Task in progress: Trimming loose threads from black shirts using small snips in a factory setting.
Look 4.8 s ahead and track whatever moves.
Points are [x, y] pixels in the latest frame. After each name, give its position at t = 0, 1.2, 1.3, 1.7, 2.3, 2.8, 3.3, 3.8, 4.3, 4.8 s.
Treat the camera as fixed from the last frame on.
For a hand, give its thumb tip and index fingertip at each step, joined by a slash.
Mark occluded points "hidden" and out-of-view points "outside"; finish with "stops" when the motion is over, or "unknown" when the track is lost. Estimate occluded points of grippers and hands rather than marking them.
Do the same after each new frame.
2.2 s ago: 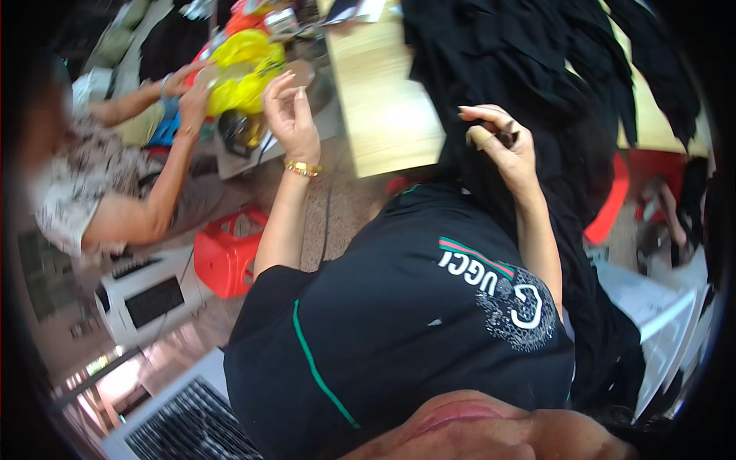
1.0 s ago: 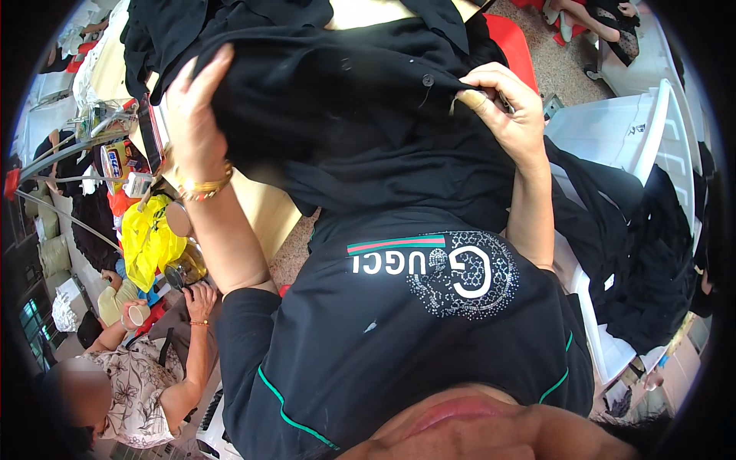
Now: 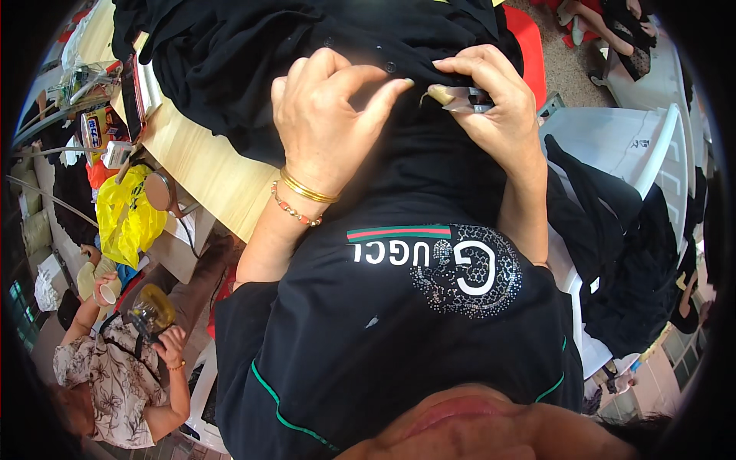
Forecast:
small thread snips: [467, 101] [413, 83] [412, 83] [420, 77] [545, 111] [490, 104] [466, 111] [454, 106] [518, 82] [483, 91]
black button-up shirt: [385, 115] [385, 114] [388, 115] [412, 115] [463, 132] [454, 140] [442, 146] [442, 146] [462, 127] [437, 108]
left hand: [399, 92]/[375, 82] [383, 92]/[380, 86] [386, 94]/[381, 89] [394, 101]/[391, 95] [440, 105]/[459, 78] [439, 109]/[443, 102] [430, 100]/[430, 94] [431, 98]/[430, 92] [437, 89]/[440, 82] [439, 62]/[447, 63]
right hand: [447, 90]/[445, 66] [433, 92]/[418, 66] [429, 88]/[420, 67] [443, 83]/[427, 57] [520, 104]/[535, 74] [481, 117]/[483, 83] [467, 121]/[468, 93] [462, 114]/[463, 93] [500, 88]/[506, 66] [471, 104]/[488, 65]

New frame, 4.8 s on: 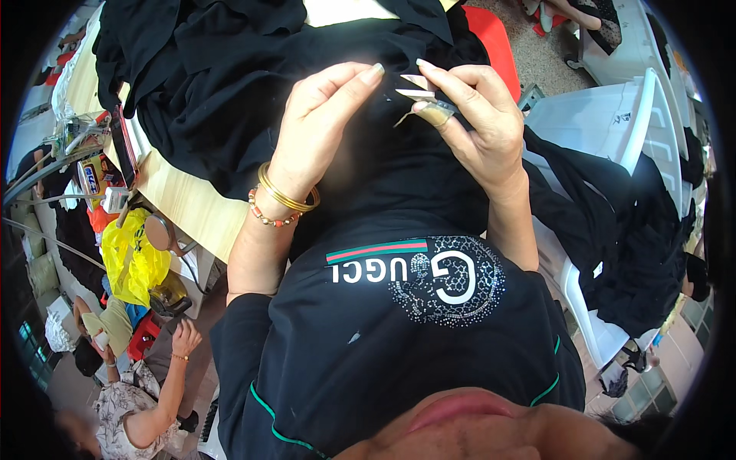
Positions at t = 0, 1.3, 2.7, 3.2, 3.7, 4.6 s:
small thread snips: [428, 94] [492, 82] [483, 58] [534, 60] [487, 93] [494, 110]
black button-up shirt: [379, 121] [396, 130] [366, 116] hidden hidden [340, 119]
left hand: [375, 76]/[388, 74] [375, 88]/[383, 79] [315, 85]/[330, 75] unknown
right hand: [421, 109]/[426, 66] [462, 82]/[467, 70] [441, 65]/[447, 48] [511, 52]/[512, 28] [469, 90]/[474, 70] [476, 104]/[473, 87]

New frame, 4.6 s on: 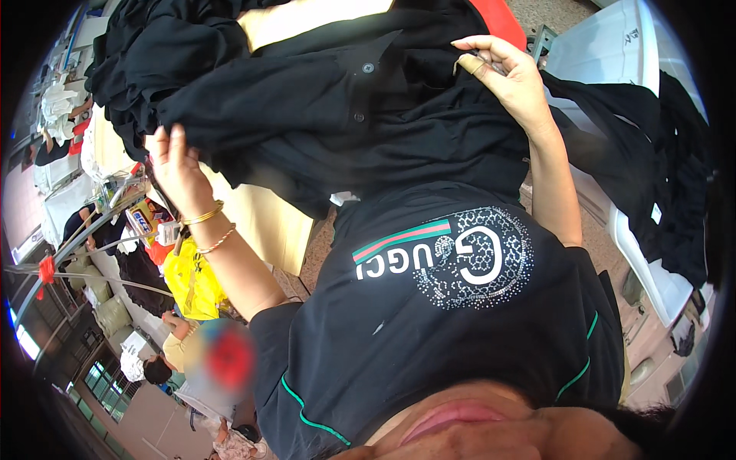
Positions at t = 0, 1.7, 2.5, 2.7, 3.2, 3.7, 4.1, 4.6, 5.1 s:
small thread snips: [488, 61] [446, 66] [398, 87] [396, 86] [445, 64] [457, 34] [482, 81] [405, 77] [396, 84]
black button-up shirt: [345, 115] [381, 121] [383, 132] [382, 132] [359, 123] [393, 97] [400, 120] [367, 129] [370, 132]
left hand: [174, 129]/[162, 121] [352, 100]/[347, 85] [355, 102]/[347, 88] [353, 101]/[347, 88] [275, 107]/[275, 79] [391, 107]/[359, 50] [374, 117]/[386, 94] [335, 88]/[358, 77] [346, 83]/[368, 90]
right hand: [467, 61]/[458, 44] [430, 85]/[413, 48] [397, 102]/[376, 78] [399, 99]/[380, 77] [419, 78]/[416, 67] [429, 58]/[433, 59] [454, 97]/[469, 98] [403, 96]/[378, 58] [404, 100]/[379, 70]

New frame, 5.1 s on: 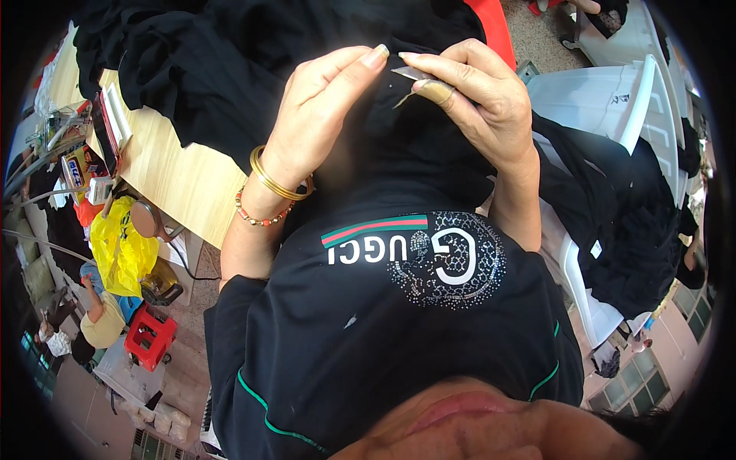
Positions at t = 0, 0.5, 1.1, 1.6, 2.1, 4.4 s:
small thread snips: [420, 76] [508, 61] [422, 67] [477, 52] [426, 60] [605, 127]
black button-up shirt: [379, 115] [396, 108] [384, 120] [395, 109] [372, 114] [437, 132]
left hand: [377, 56]/[390, 71] [361, 75]/[373, 54] [369, 72]/[388, 56] [359, 68]/[363, 47] [362, 74]/[381, 61] outside
right hand: [419, 94]/[411, 56] [463, 64]/[474, 55] [418, 83]/[410, 46] [437, 58]/[439, 40] [419, 73]/[406, 32] [618, 140]/[628, 105]

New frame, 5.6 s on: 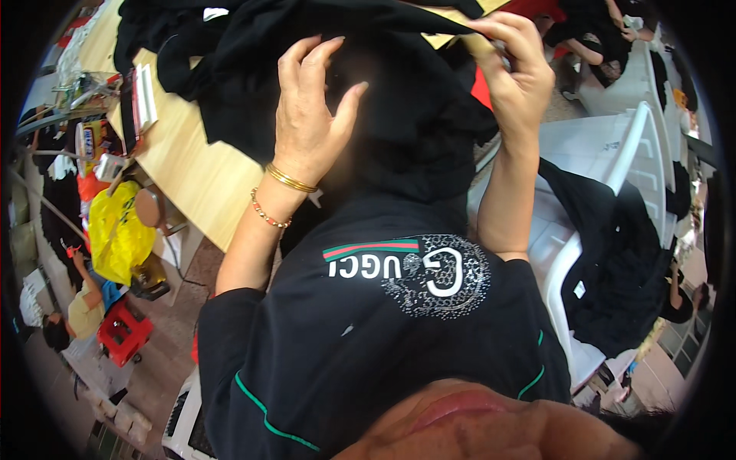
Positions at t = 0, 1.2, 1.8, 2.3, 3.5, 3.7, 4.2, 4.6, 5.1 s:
small thread snips: [501, 51] [474, 120] [471, 131] [473, 149] [402, 120] [400, 119] [469, 109] [485, 126] [461, 124]
black button-up shirt: [385, 98] [351, 126] [356, 131] [391, 140] [371, 146] [370, 146] [365, 117] [395, 144] [405, 130]
left hand: [362, 86]/[342, 40] [272, 66]/[277, 61] [279, 82]/[279, 72] [352, 113]/[367, 113] [360, 109]/[373, 119] [362, 108]/[372, 120] [390, 164]/[371, 164] [388, 128]/[424, 113] [411, 96]/[412, 89]
right hand: [480, 45]/[487, 27] [460, 116]/[453, 99] [453, 127]/[447, 109] [458, 142]/[452, 126] [406, 132]/[396, 97] [404, 129]/[392, 97] [447, 112]/[457, 79] [466, 128]/[477, 99] [444, 132]/[453, 102]

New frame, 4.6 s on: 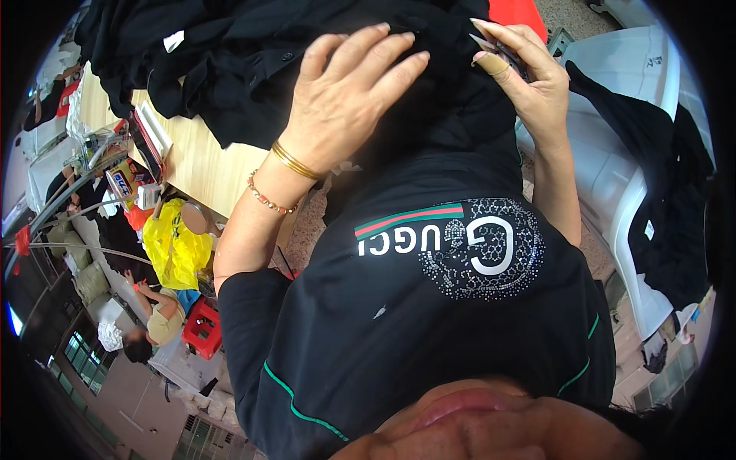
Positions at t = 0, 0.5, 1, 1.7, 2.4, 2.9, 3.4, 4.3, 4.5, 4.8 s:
small thread snips: [499, 52] [469, 56] [445, 49] [499, 31] [412, 46] [541, 17] [554, 50] [546, 61] [601, 66] [569, 53]
black button-up shirt: [403, 98] [405, 81] [391, 77] [399, 84] [373, 95] [372, 93] [372, 91] [407, 87] [452, 93] [465, 114]
left hand: [390, 82]/[422, 55] [398, 42]/[397, 34] [381, 33]/[385, 23] [352, 58]/[361, 39] [355, 54]/[369, 37] unknown
right hand: [478, 60]/[479, 23] [453, 71]/[449, 34] [440, 62]/[431, 26] [455, 42]/[458, 16] [419, 57]/[400, 28] [531, 26]/outside [535, 51]/[541, 24] [530, 62]/[524, 58] [575, 70]/[568, 54] [544, 99]/[553, 84]

